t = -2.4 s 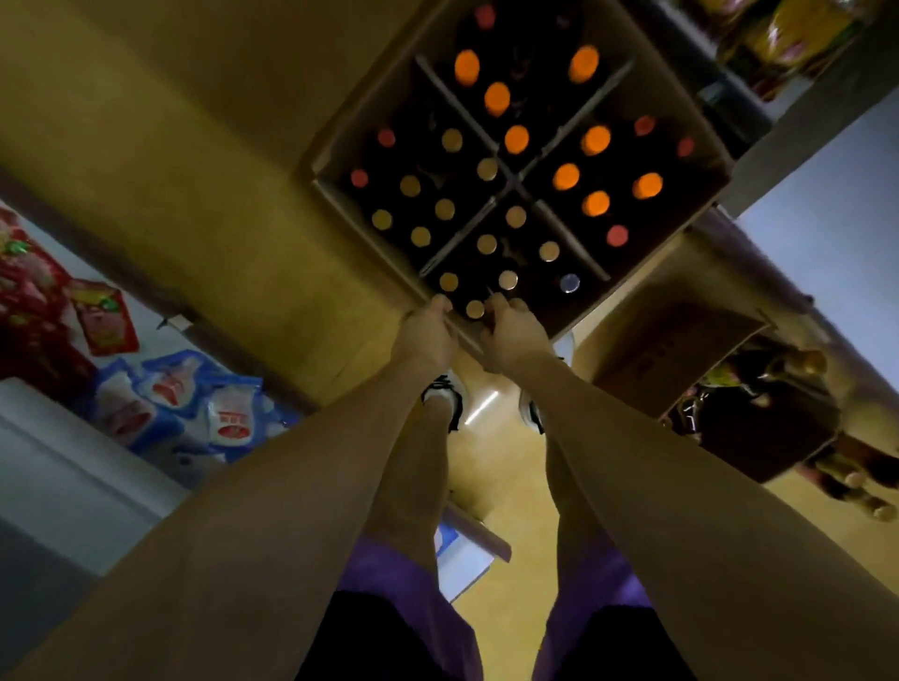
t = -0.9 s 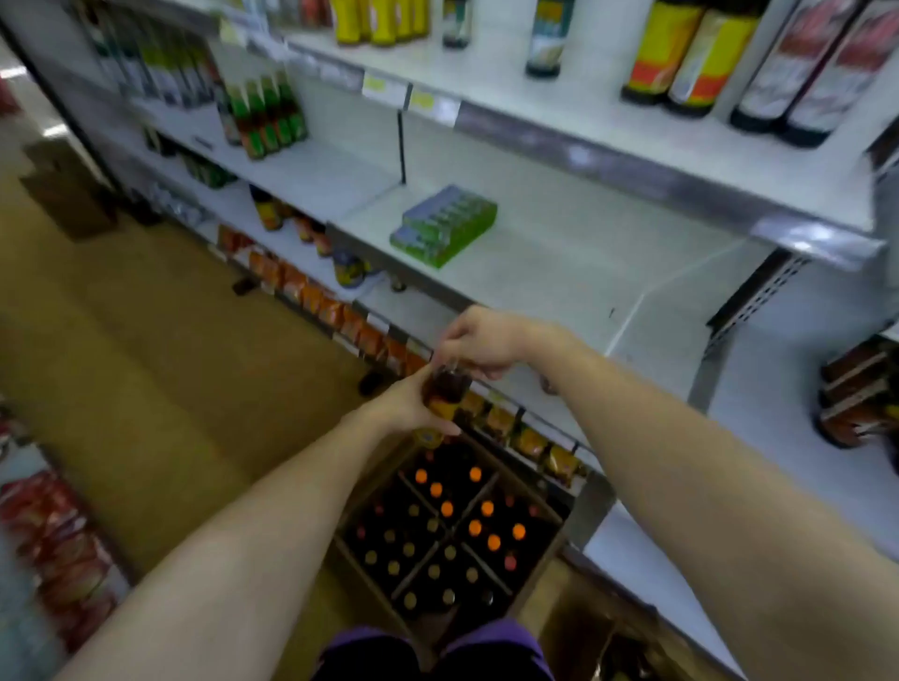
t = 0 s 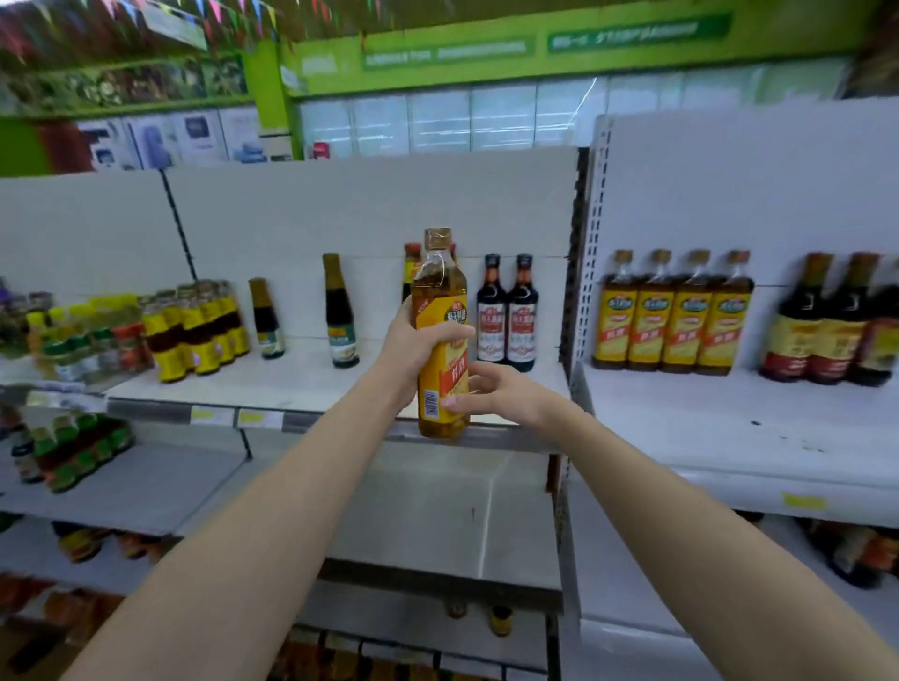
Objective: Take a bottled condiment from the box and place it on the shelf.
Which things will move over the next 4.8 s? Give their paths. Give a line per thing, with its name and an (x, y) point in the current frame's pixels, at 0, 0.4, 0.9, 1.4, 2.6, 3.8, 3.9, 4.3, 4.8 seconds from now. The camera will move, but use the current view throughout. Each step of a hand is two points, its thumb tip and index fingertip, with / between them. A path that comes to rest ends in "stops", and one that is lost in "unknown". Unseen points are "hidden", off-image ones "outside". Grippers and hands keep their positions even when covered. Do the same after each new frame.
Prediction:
yellow-label cooking wine bottle: (441, 341) (556, 322) (640, 349) (631, 334) (623, 318) stops
left hand: (473, 338)/(450, 308) (588, 287)/(564, 285) (664, 330)/(645, 310) (647, 312)/(627, 304) (635, 301)/(615, 300) (453, 467)/(457, 476) (427, 512)/(430, 521) outside outside
right hand: (439, 403)/(440, 380) (539, 371)/(542, 343) (623, 384)/(628, 350) (619, 363)/(629, 341) (616, 348)/(633, 331) (498, 471)/(501, 479) (474, 514)/(475, 522) outside outside

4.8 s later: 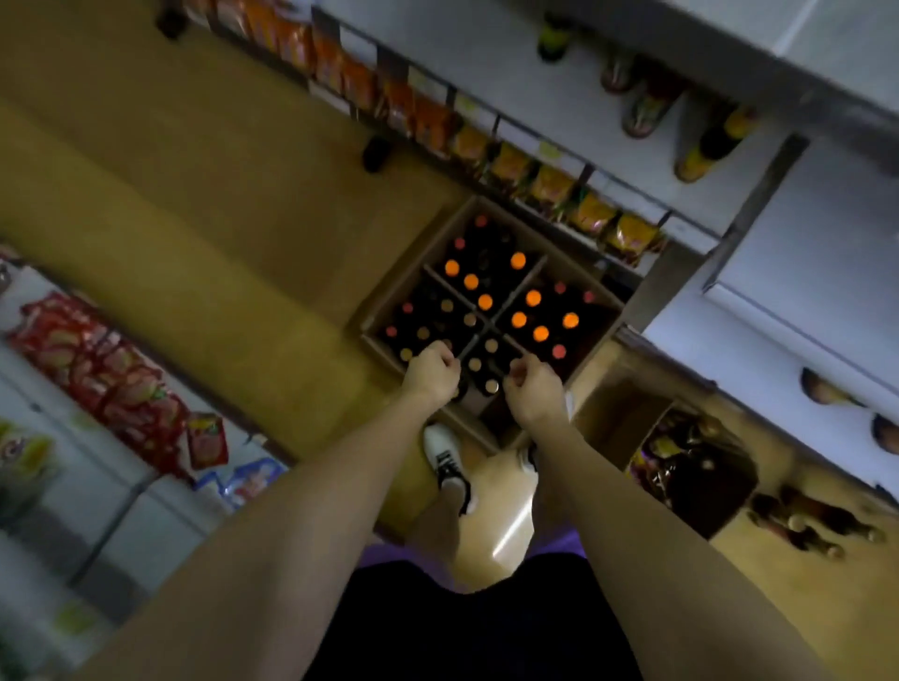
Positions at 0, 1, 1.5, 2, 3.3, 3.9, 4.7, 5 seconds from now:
yellow-label cooking wine bottle: (492, 386) (488, 385) (495, 383) (530, 335) hidden hidden hidden hidden
left hand: (452, 358)/(451, 367) (465, 393)/(464, 390) (467, 378)/(468, 376) (493, 318)/(489, 270) unknown
right hand: (512, 376)/(515, 372) (478, 392)/(483, 387) (486, 394)/(491, 391) (528, 282)/(530, 296) unknown

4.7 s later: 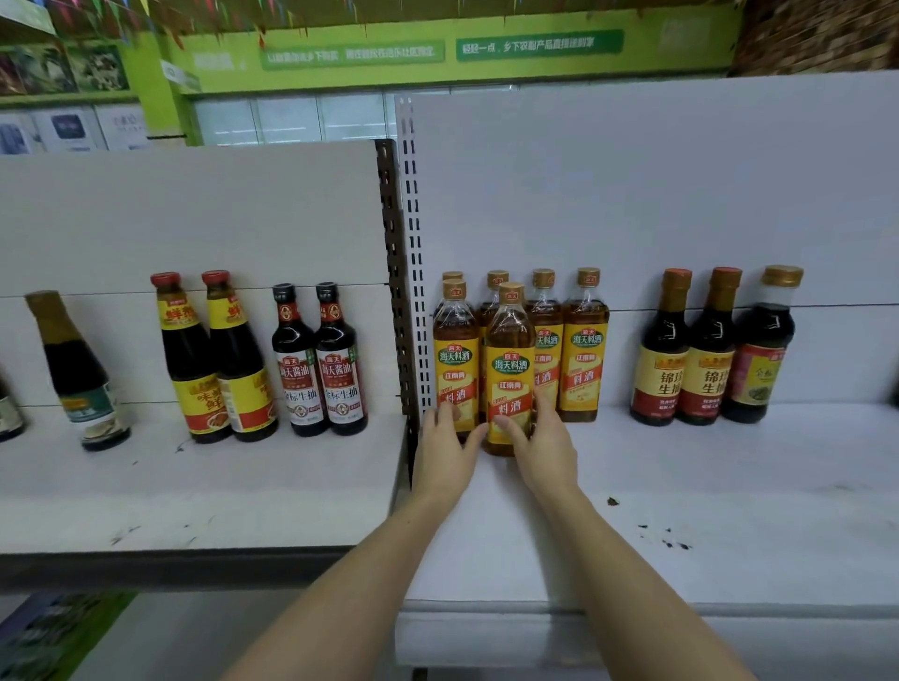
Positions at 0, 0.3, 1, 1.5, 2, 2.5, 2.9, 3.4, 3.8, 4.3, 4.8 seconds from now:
left hand: (483, 421)/(460, 410) (473, 417)/(449, 402) (476, 421)/(455, 400) (460, 432)/(456, 408) (336, 483)/(343, 499) outside outside outside outside outside outside
right hand: (496, 412)/(528, 385) (517, 420)/(533, 404) (507, 428)/(509, 411) (507, 437)/(510, 413) (396, 483)/(387, 494) outside outside outside outside outside outside

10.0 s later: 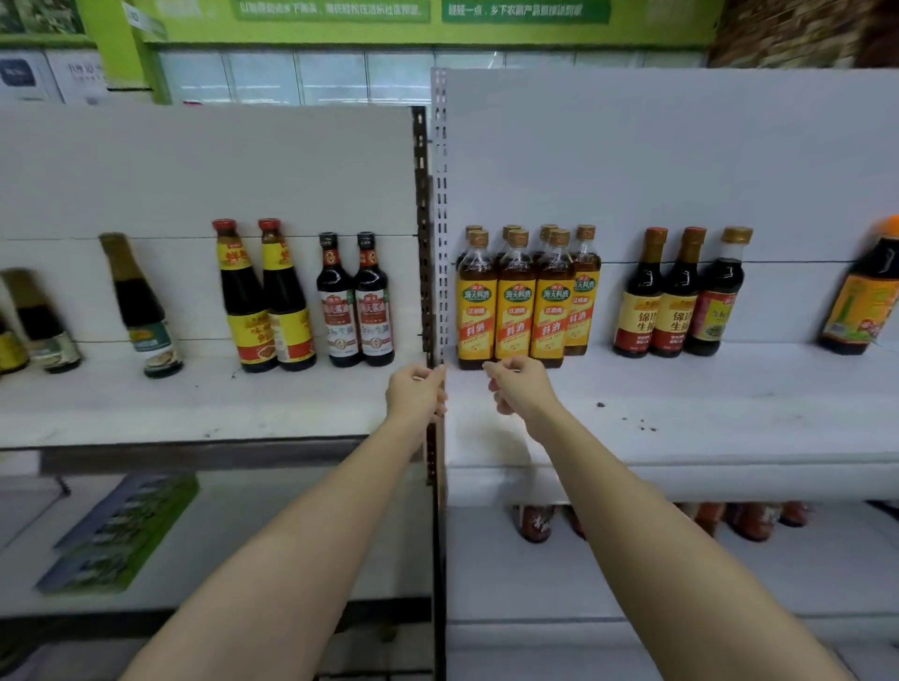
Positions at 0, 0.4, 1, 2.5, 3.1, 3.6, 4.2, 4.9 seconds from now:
yellow-label cooking wine bottle: hidden hidden outside outside outside outside outside (243, 409)
left hand: (438, 368)/(439, 381) (297, 512)/(303, 535) outside outside outside outside outside/(119, 619) (327, 367)/(309, 339)
right hand: (488, 365)/(497, 376) (310, 486)/(323, 509) outside outside outside outside (41, 648)/(49, 633) (277, 429)/(292, 372)

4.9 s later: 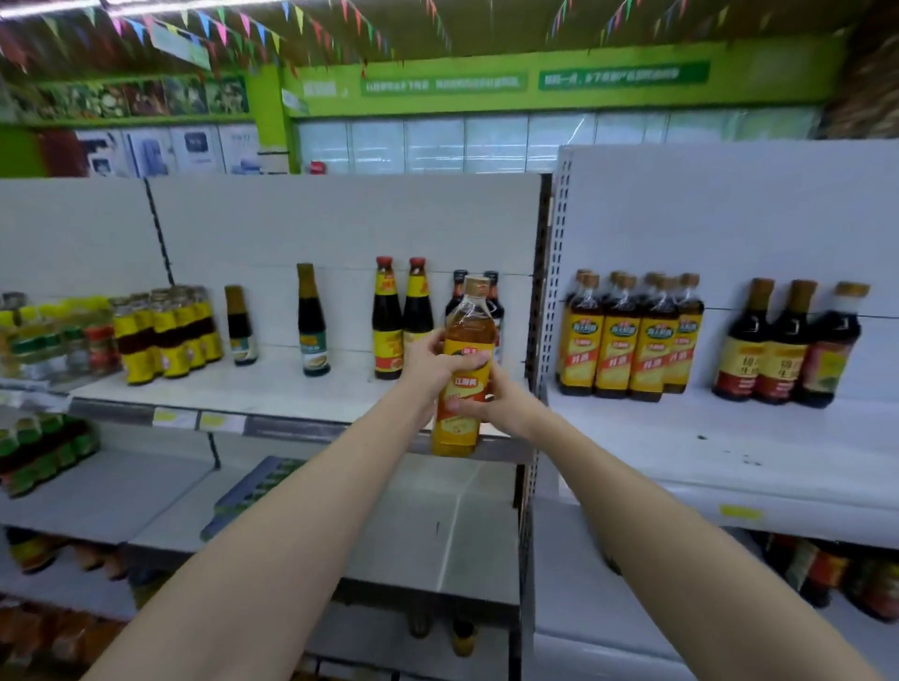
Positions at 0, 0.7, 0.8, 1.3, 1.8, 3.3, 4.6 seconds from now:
yellow-label cooking wine bottle: (465, 372) (687, 366) (707, 364) (743, 353) (731, 348) (703, 335) (642, 367)
left hand: (489, 363)/(473, 342) (698, 362)/(676, 346) (716, 359)/(690, 345) (720, 348)/(698, 355) (657, 388)/(650, 377) (658, 396)/(643, 376) (346, 591)/(348, 599)
right hand: (446, 406)/(454, 368) (652, 403)/(657, 376) (671, 401)/(677, 380) (706, 381)/(711, 370) (700, 371)/(711, 365) (678, 397)/(694, 372) (395, 563)/(397, 577)

